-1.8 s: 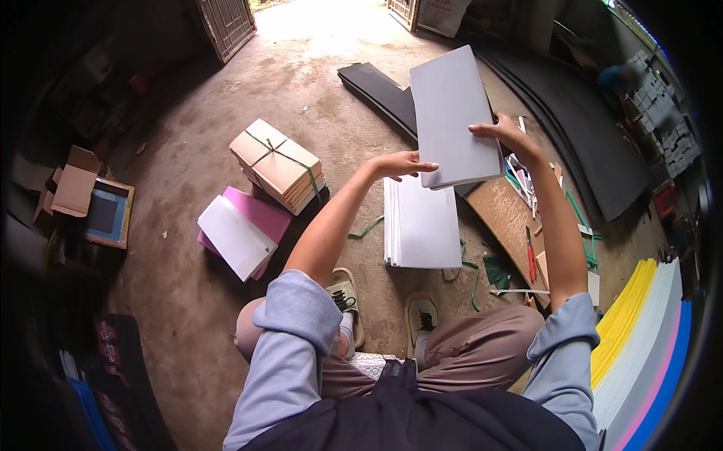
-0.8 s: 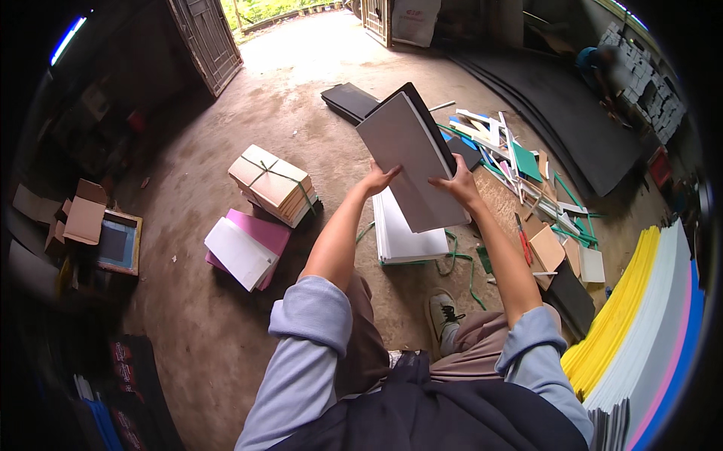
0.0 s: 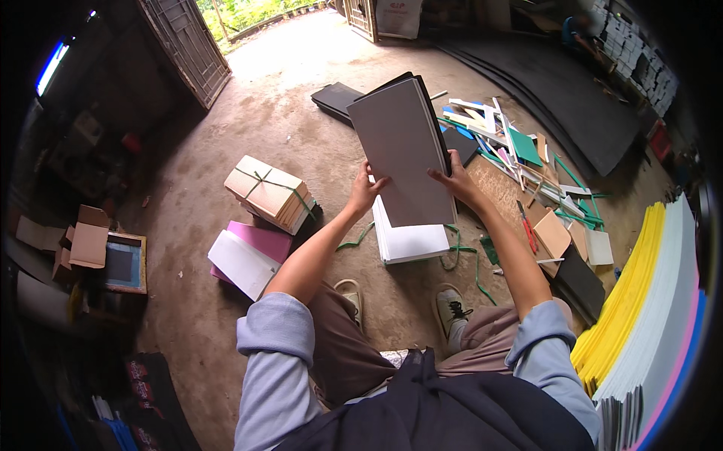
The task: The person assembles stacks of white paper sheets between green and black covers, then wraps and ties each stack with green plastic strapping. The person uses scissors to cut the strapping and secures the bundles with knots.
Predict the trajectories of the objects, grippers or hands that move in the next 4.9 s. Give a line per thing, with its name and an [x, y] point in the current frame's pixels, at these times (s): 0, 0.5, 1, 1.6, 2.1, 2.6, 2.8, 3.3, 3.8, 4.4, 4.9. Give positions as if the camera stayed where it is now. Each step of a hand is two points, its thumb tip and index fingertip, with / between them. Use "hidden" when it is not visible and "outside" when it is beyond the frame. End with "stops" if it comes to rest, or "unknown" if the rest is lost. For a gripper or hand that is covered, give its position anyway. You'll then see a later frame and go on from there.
small bunch of white sheets: [403, 154] [406, 163] [414, 199] hidden hidden hidden hidden hidden hidden hidden hidden
black cover sheets: [430, 124] [433, 127] [502, 132] [425, 191] [418, 208] [411, 203] [416, 204] [419, 202] [446, 202] [439, 205] [439, 226]
stack of white sheets with green cover: [411, 237] [411, 237] [411, 237] [411, 237] [411, 237] [411, 237] [411, 237] [408, 214] [414, 215] [396, 212] [395, 229]
left hand: [389, 180]/[377, 162] [384, 178]/[385, 178] [394, 202]/[394, 204] [388, 189]/[386, 199] [413, 203]/[384, 193] [394, 188]/[373, 187] [363, 198]/[347, 203] [380, 221]/[373, 227] [388, 213]/[388, 229] [361, 208]/[349, 221] [369, 222]/[344, 222]
right hand: [429, 173]/[441, 154] [446, 141]/[447, 152] [526, 126]/[528, 137] [454, 178]/[445, 186] [441, 206]/[444, 193] [426, 199]/[435, 177] [385, 205]/[398, 180] [392, 210]/[392, 179] [411, 206]/[419, 170] [423, 211]/[439, 174] [422, 227]/[441, 212]

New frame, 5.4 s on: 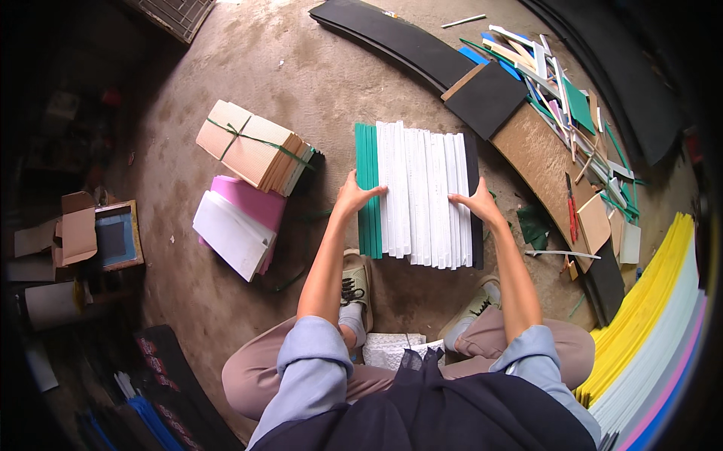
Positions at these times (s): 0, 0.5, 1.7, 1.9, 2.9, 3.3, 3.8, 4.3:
black cover sheets: [473, 195] [498, 158] [541, 172] [535, 177] [460, 173] [444, 176] [434, 175] [434, 175]
stack of white sheets with green cover: [417, 194] [420, 153] [455, 167] [467, 176] [434, 180] [432, 182] [424, 184] [424, 184]
green plastic strap: [319, 215] [319, 215] [319, 215] [319, 215] [319, 215] [319, 215] [319, 215] [471, 174]
left hand: [387, 189]/[355, 173] [396, 179]/[351, 159] [414, 166]/[372, 149] [424, 177]/[389, 161] [389, 169]/[386, 168] [399, 159]/[377, 139] [440, 155]/[415, 114] unknown
right hand: [448, 199]/[481, 178] [462, 188]/[499, 167] [539, 166]/[553, 155] [544, 165]/[550, 159] [462, 177]/[465, 151] [448, 187]/[431, 153] [546, 161]/[540, 148] [480, 187]/[484, 180]

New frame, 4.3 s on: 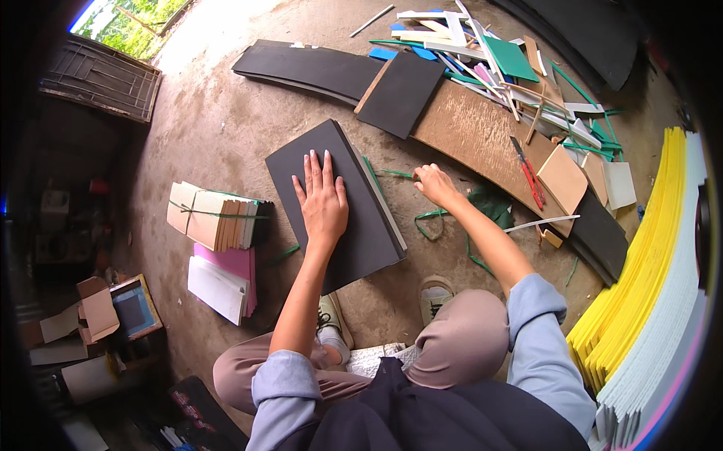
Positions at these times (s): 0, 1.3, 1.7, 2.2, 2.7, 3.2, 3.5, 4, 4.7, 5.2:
green plastic strap: [403, 175] [409, 199] [424, 189] [387, 215] [344, 237] [294, 201] [368, 173] [369, 167] [386, 167] [297, 195]
right hand: [415, 185]/[418, 177] [417, 199]/[426, 197] [347, 178]/[362, 178] [323, 179]/[335, 174] [336, 179]/[350, 174] [336, 187]/[347, 181] [334, 186]/[345, 181] [332, 183]/[344, 179] [322, 184]/[332, 183] [331, 157]/[342, 164]

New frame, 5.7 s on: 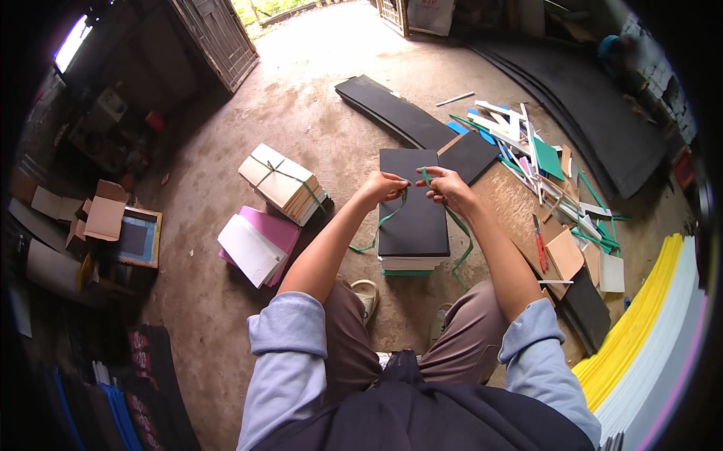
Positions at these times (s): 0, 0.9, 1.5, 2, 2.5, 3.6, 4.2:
green plastic strap: [423, 176] [420, 190] [420, 186] [438, 172] [421, 185] [407, 187] [415, 190]
left hand: [406, 183]/[407, 184] [411, 187]/[405, 182] [413, 186]/[403, 177] [389, 175]/[386, 173] [404, 179]/[401, 177] [399, 205]/[393, 183] [401, 222]/[399, 184]
right hand: [432, 187]/[420, 173] [433, 194]/[440, 195] [427, 196]/[431, 202] [519, 175]/[528, 186] [438, 194]/[445, 187] [421, 172]/[424, 178] [406, 151]/[403, 161]

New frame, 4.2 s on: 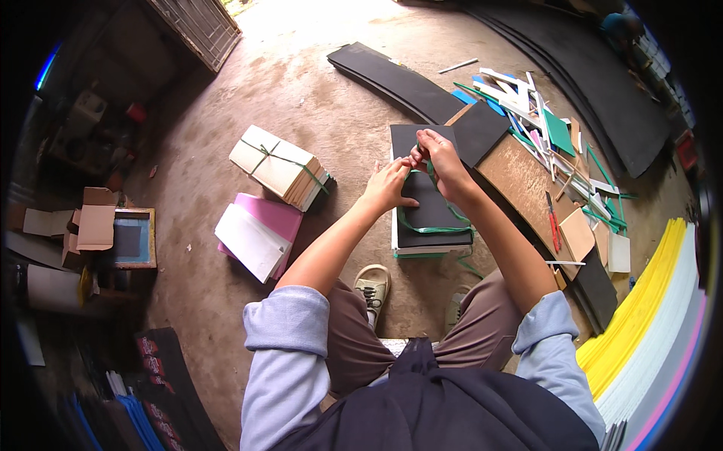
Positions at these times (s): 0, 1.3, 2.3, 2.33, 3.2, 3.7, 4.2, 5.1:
green plastic strap: [429, 173] [439, 177] [413, 178] [416, 176] [429, 178] [423, 164] [433, 155] [430, 161]
left hand: [413, 205]/[408, 162] [405, 205]/[401, 162] [408, 201]/[411, 168] [409, 201]/[412, 168] [398, 157]/[398, 163] [416, 171]/[402, 163] [421, 154]/[404, 150] [418, 141]/[410, 149]
right hand: [421, 131]/[418, 143] [526, 124]/[539, 121] [431, 174]/[433, 175] [431, 171]/[434, 172] [457, 168]/[462, 173] [441, 150]/[446, 144] [449, 166]/[446, 145] [439, 163]/[433, 158]

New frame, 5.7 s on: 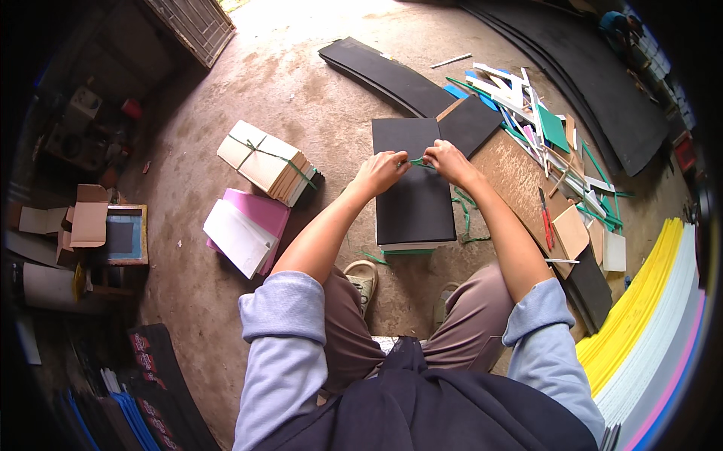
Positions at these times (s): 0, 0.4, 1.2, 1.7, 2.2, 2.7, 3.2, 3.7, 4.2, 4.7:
green plastic strap: [417, 162] [416, 163] [428, 155] [422, 162] [421, 162] [413, 158] [418, 163] [418, 164] [420, 173] [420, 179]
left hand: [409, 166]/[401, 162] [410, 162]/[403, 164] [422, 148]/[416, 147] [423, 153]/[420, 150] [345, 148]/[332, 147] [362, 183]/[367, 140] [408, 156]/[402, 143] [389, 147]/[369, 161] [360, 172]/[353, 174] [355, 172]/[345, 179]
right hand: [428, 159]/[425, 159] [423, 160]/[425, 163] [431, 158]/[426, 168] [424, 164]/[418, 172] [428, 166]/[424, 173] [422, 163]/[418, 168] [426, 170]/[423, 173] [457, 167]/[469, 163] [472, 176]/[483, 173] [479, 182]/[490, 180]

